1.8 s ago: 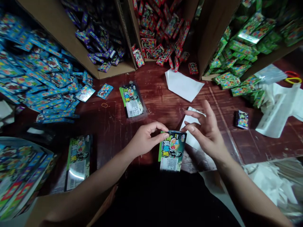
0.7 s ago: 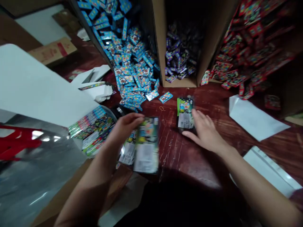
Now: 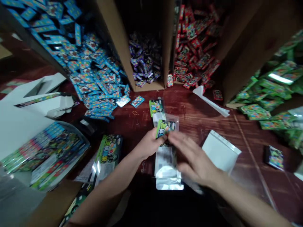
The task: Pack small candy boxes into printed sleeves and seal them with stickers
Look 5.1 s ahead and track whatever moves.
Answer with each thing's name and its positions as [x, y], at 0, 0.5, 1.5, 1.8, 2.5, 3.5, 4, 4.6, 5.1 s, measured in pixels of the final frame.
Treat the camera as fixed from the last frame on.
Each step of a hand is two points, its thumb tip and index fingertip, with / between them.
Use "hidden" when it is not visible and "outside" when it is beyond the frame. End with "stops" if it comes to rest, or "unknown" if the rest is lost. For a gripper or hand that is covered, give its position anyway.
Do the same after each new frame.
green and black printed sleeve: [167, 151] [175, 157] [161, 147] [162, 154] [160, 159] [159, 133] [161, 127] stops
blue candy box: [137, 102] [137, 102] [137, 102] [137, 102] [137, 102] [137, 102] [139, 102] [179, 127] [180, 133]
purple candy box: hidden hidden hidden hidden hidden hidden hidden [186, 123] [185, 132]
left hand: [171, 136]/[170, 130] [184, 149]/[184, 147] [170, 137]/[169, 140] [173, 144]/[172, 149] [171, 150]/[172, 148] [147, 119]/[138, 112] [131, 103]/[145, 97] [173, 131]/[185, 133] [184, 138]/[188, 117]
right hand: [170, 167]/[168, 137] [183, 141]/[183, 135] [171, 138]/[169, 126] [172, 143]/[173, 135] [175, 145]/[178, 146] [161, 116]/[164, 113] [153, 76]/[152, 71] [193, 128]/[190, 122] [194, 137]/[189, 115]

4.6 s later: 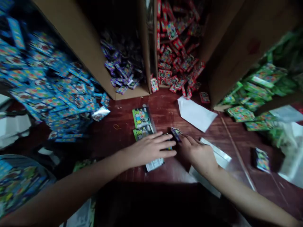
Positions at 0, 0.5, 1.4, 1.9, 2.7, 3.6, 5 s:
green and black printed sleeve: [148, 148] [148, 148] [148, 148] [148, 148] [148, 148] [148, 148] [145, 175]
purple candy box: [176, 134] [179, 143] [177, 148] stops
red candy box: hidden hidden hidden [197, 128] [192, 145] [195, 151] [188, 152]
green candy box: hidden hidden [245, 109] [237, 110] [218, 173] [223, 171] [196, 155]
left hand: [161, 154]/[175, 156] [175, 157]/[178, 131] [177, 79]/[181, 74] [200, 139]/[206, 141] [194, 152]/[201, 136] [200, 147]/[196, 136] [140, 188]/[148, 162]
right hand: [184, 146]/[181, 138] [185, 154]/[178, 128] [249, 120]/[258, 111] [231, 113]/[247, 107] [215, 179]/[223, 164] [226, 179]/[231, 165] [186, 170]/[187, 136]

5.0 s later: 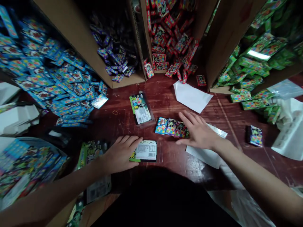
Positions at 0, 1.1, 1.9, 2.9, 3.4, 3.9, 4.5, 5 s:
green and black printed sleeve: [141, 151] [150, 162] [158, 159] [160, 161] [161, 160] [161, 155] [154, 157] [151, 153]
blue candy box: [161, 126] [172, 168] [171, 165] hidden hidden hidden hidden hidden
purple candy box: [171, 127] [181, 171] [178, 168] [177, 168] [175, 165] hidden hidden hidden
red candy box: [180, 129] [180, 129] [180, 129] [180, 129] [180, 129] [180, 129] [176, 162] [167, 152]
green candy box: [187, 132] [191, 136] [191, 136] [191, 136] [191, 136] [189, 135] [187, 162] [176, 155]
left hand: [137, 160]/[143, 139] [149, 172]/[154, 146] [152, 170]/[161, 147] [153, 171]/[161, 147] [155, 170]/[162, 147] [155, 166]/[162, 145] [148, 168]/[154, 144] [148, 164]/[151, 143]
right hand: [176, 143]/[178, 114] [171, 179]/[169, 156] [186, 181]/[181, 161] [185, 178]/[178, 158] [182, 176]/[177, 154] [185, 157]/[189, 125] [184, 176]/[177, 145] [179, 172]/[174, 141]

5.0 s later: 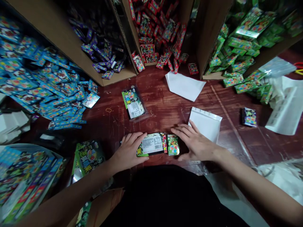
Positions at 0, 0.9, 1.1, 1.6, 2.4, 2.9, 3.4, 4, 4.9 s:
green and black printed sleeve: [147, 144] [178, 144] [176, 142] [174, 142] [178, 140] [189, 143] [190, 142] [189, 145] [181, 152]
left hand: [146, 157]/[147, 135] [179, 128]/[170, 111] [175, 127]/[167, 115] [169, 122]/[170, 120] [177, 126]/[175, 125] [200, 126]/[198, 126] [196, 127]/[197, 124] [196, 131]/[196, 125] [174, 142]/[170, 132]
right hand: [176, 160]/[169, 131] [188, 121]/[186, 119] [190, 126]/[192, 118] [185, 127]/[181, 121] [191, 127]/[187, 130] [206, 107]/[203, 106] [220, 117]/[216, 109] [203, 130]/[212, 108] [192, 134]/[215, 108]

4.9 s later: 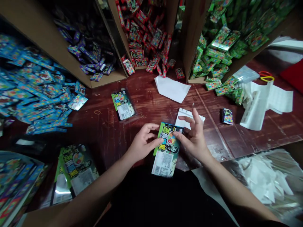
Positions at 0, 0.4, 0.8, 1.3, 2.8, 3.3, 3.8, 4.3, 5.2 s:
green and black printed sleeve: [167, 149] [163, 152] [162, 151] [162, 152] [132, 158] [63, 177] [52, 178] [43, 178] [43, 178]
green and black printed sleeve: [123, 104] [123, 104] [123, 104] [123, 104] [123, 104] [123, 104] [123, 104] [127, 123] [128, 155]
left hand: [162, 141]/[158, 132] [159, 144]/[155, 131] [158, 143]/[155, 131] [159, 132]/[158, 133] [96, 169]/[84, 153] [76, 194]/[53, 186] [65, 197]/[43, 190] [94, 153]/[96, 145] [126, 143]/[128, 143]
right hand: [177, 133]/[195, 109] [171, 138]/[183, 120] [170, 136]/[176, 118] [171, 132]/[178, 113] [133, 133]/[134, 129] [69, 150]/[74, 144] [60, 154]/[67, 145] [131, 138]/[131, 136] [121, 135]/[119, 127]

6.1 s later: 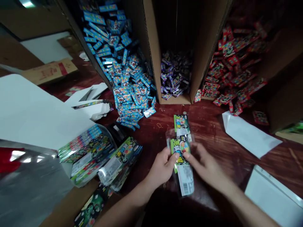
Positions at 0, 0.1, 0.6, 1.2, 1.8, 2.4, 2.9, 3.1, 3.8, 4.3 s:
green and black printed sleeve: [182, 164] [181, 159] [177, 142] [183, 134] stops
blue candy box: [150, 112] [150, 112] [150, 112] [155, 108] [209, 182] [200, 183] [208, 189] [201, 181] [192, 163] [192, 163]
purple candy box: hidden hidden hidden [181, 98] [243, 191] [211, 206] [211, 190] [202, 176] stops
left hand: [179, 153]/[180, 151] [176, 150]/[174, 142] [162, 136]/[155, 126] [157, 110]/[151, 101] [207, 203]/[208, 203] [208, 203]/[219, 176] [217, 205]/[233, 183] [211, 190]/[234, 180] [234, 109]/[240, 105] [251, 104]/[248, 108]
right hand: [187, 153]/[185, 146] [184, 151]/[183, 148] [180, 122]/[182, 117] [183, 95]/[183, 93] [278, 213]/[280, 210] outside/[220, 205] outside/[244, 185] outside outside outside

